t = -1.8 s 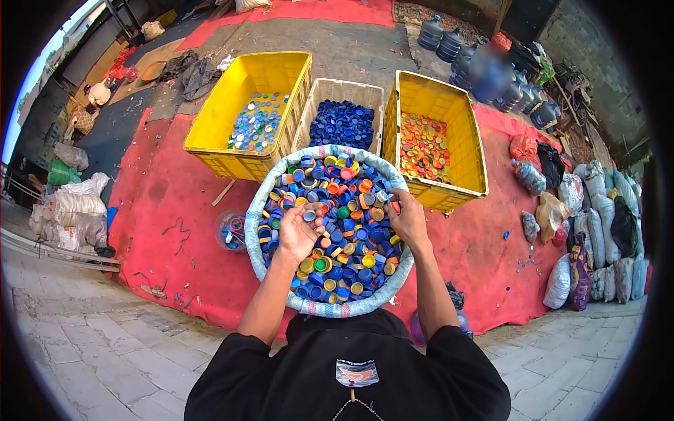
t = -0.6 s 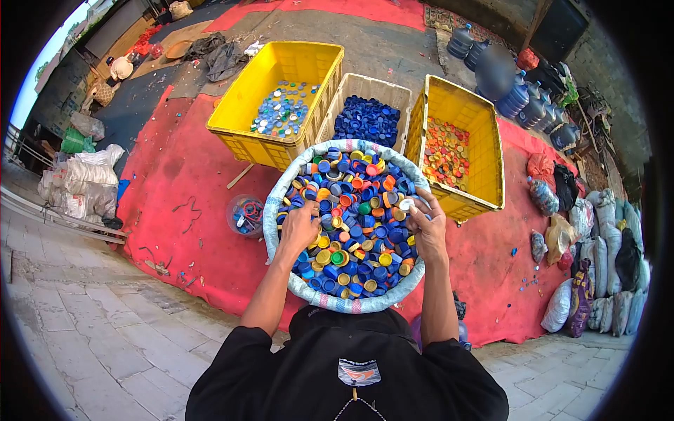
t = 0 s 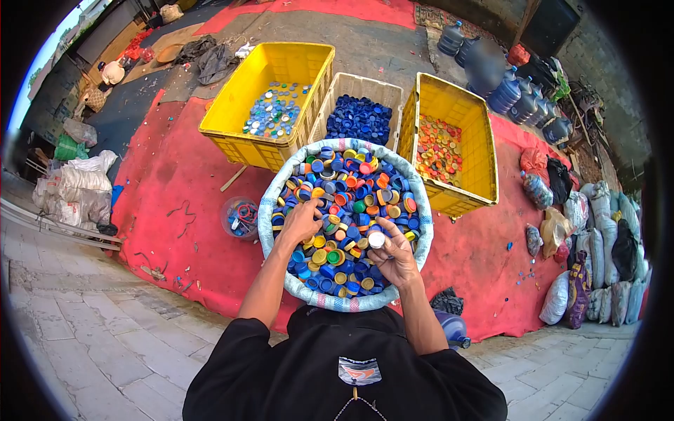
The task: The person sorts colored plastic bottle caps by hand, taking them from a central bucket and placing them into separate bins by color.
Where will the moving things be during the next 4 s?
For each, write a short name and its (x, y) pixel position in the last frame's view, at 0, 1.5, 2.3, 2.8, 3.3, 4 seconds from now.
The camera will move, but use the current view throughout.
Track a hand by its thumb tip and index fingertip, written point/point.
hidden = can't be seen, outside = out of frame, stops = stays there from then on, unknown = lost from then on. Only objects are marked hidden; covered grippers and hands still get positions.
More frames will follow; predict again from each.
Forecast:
left hand: (321, 221)/(320, 205) (257, 198)/(266, 206) (327, 234)/(319, 208) (326, 230)/(319, 205) (297, 226)/(306, 232) (335, 234)/(331, 238)
right hand: (388, 242)/(380, 218) (369, 216)/(370, 200) (378, 255)/(378, 244) (382, 259)/(379, 249) (369, 229)/(367, 209) (364, 220)/(373, 198)

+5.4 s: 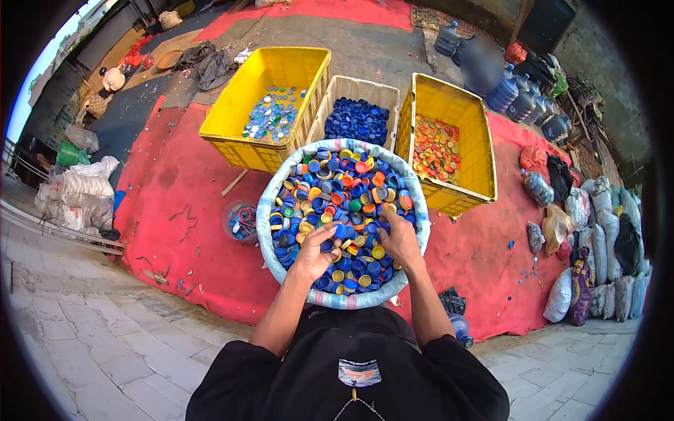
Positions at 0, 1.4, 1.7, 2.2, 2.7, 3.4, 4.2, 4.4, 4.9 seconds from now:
bunch of blue bottle caps: hidden hidden hidden hidden hidden (396, 278) (401, 270) (402, 267) (404, 261)
left hand: (335, 227)/(338, 223) (307, 98)/(320, 112) (295, 184)/(302, 180) (335, 267)/(327, 256) (358, 266)/(360, 244) (355, 271)/(362, 254) (318, 230)/(325, 232) (339, 251)/(334, 245) (362, 266)/(365, 251)
right hand: (381, 229)/(384, 213) (411, 124)/(412, 118) (410, 219)/(416, 202) (381, 269)/(378, 246) (374, 273)/(380, 251) (420, 274)/(406, 263) (375, 272)/(381, 262) (374, 272)/(381, 264) (408, 259)/(407, 255)

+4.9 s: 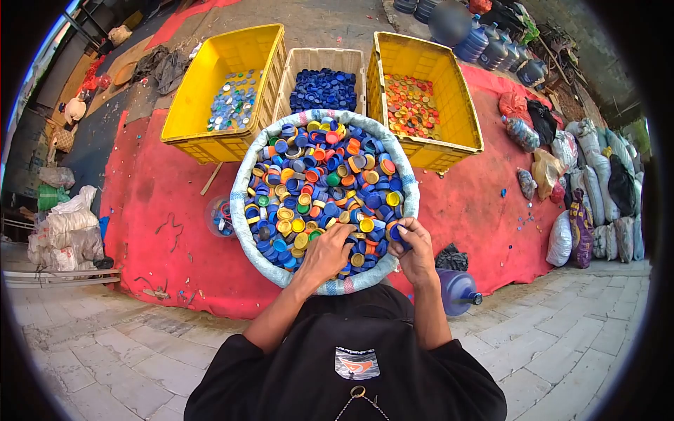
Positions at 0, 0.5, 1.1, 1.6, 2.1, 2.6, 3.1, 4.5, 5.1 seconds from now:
bunch of blue bottle caps: (397, 234) (396, 231) (352, 209) hidden hidden hidden hidden hidden hidden
bunch of orange bottle caps: hidden hidden hidden hidden hidden hidden hidden (361, 236) (349, 222)
left hand: (351, 246)/(352, 229) (351, 233)/(352, 223) (309, 201)/(323, 197) (261, 57)/(296, 73) (240, 156)/(251, 152) (266, 214)/(268, 212) (250, 230)/(252, 228) (320, 179)/(305, 163) (310, 179)/(302, 168)
right hand: (401, 230)/(398, 226) (413, 230)/(401, 219) (372, 211)/(355, 195) (360, 78)/(354, 75) (378, 187)/(387, 169) (323, 198)/(323, 187) (310, 216)/(314, 204) (370, 223)/(357, 221) (346, 207)/(345, 203)

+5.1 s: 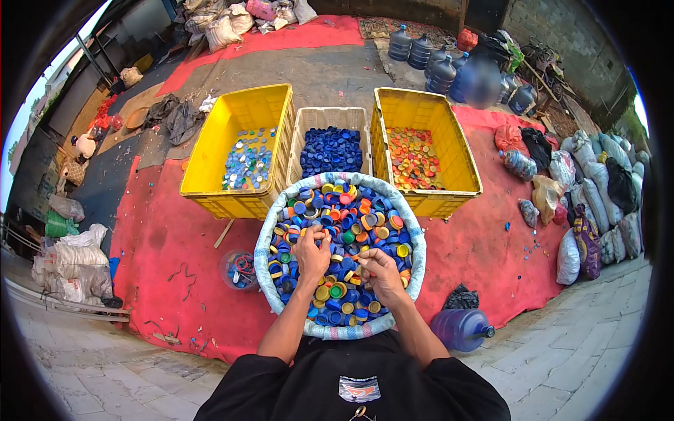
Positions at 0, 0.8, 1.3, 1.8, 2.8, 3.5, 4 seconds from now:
bunch of orange bottle caps: (365, 274) hidden hidden (366, 273) (366, 239) (444, 228) hidden
bunch of orange bottle caps: hidden (274, 282) hidden hidden (299, 265) (414, 218) hidden
left hand: (328, 237)/(320, 227) (271, 264)/(275, 265) (288, 234)/(279, 232) (301, 231)/(285, 222) (298, 254)/(303, 246) (405, 197)/(418, 204) (429, 117)/(423, 138)
right hand: (362, 261)/(361, 258) (336, 222)/(334, 212) (346, 228)/(349, 222) (371, 260)/(364, 255) (375, 224)/(362, 222) (454, 229)/(445, 218) (483, 159)/(471, 156)

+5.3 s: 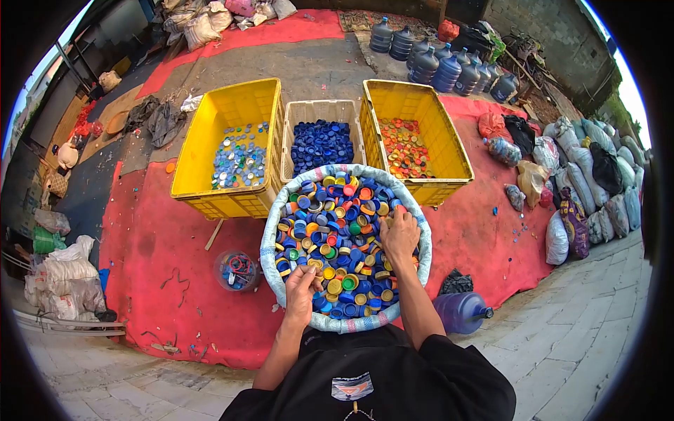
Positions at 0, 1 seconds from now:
left hand: (312, 269)/(316, 271) (361, 231)/(353, 210)
right hand: (381, 221)/(396, 213) (434, 260)/(425, 263)

